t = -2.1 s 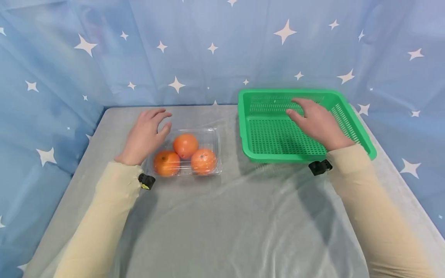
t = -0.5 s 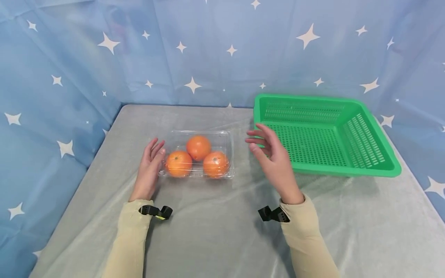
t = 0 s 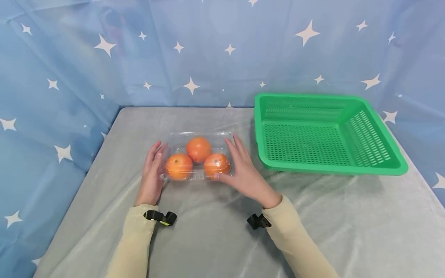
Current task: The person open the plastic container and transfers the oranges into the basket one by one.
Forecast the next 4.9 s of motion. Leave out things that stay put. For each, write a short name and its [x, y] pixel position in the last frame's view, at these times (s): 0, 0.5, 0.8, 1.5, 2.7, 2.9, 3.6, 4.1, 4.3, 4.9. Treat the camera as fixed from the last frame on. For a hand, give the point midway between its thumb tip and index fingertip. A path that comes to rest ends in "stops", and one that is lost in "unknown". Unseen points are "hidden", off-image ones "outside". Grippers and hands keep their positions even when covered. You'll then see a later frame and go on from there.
left hand: [164, 148] [165, 147] [164, 148] [165, 147] [173, 154] [175, 161] stops
right hand: [226, 156] [224, 162] [227, 158] [230, 156] [232, 155] stops

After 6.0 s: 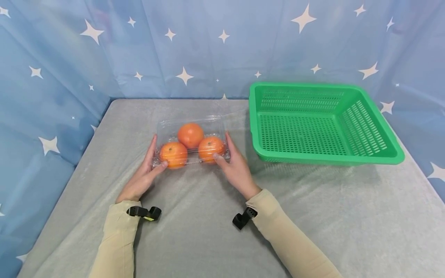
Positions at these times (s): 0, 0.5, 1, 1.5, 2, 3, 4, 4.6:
left hand: [166, 149] [166, 150] [165, 150] [162, 147] [160, 142] [161, 131] stops

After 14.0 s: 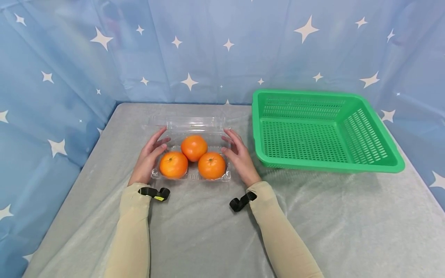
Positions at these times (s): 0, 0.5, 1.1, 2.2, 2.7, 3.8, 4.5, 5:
clear plastic clamshell container: [193, 147] [194, 146] [194, 144] [193, 140] [193, 139] [193, 136] stops

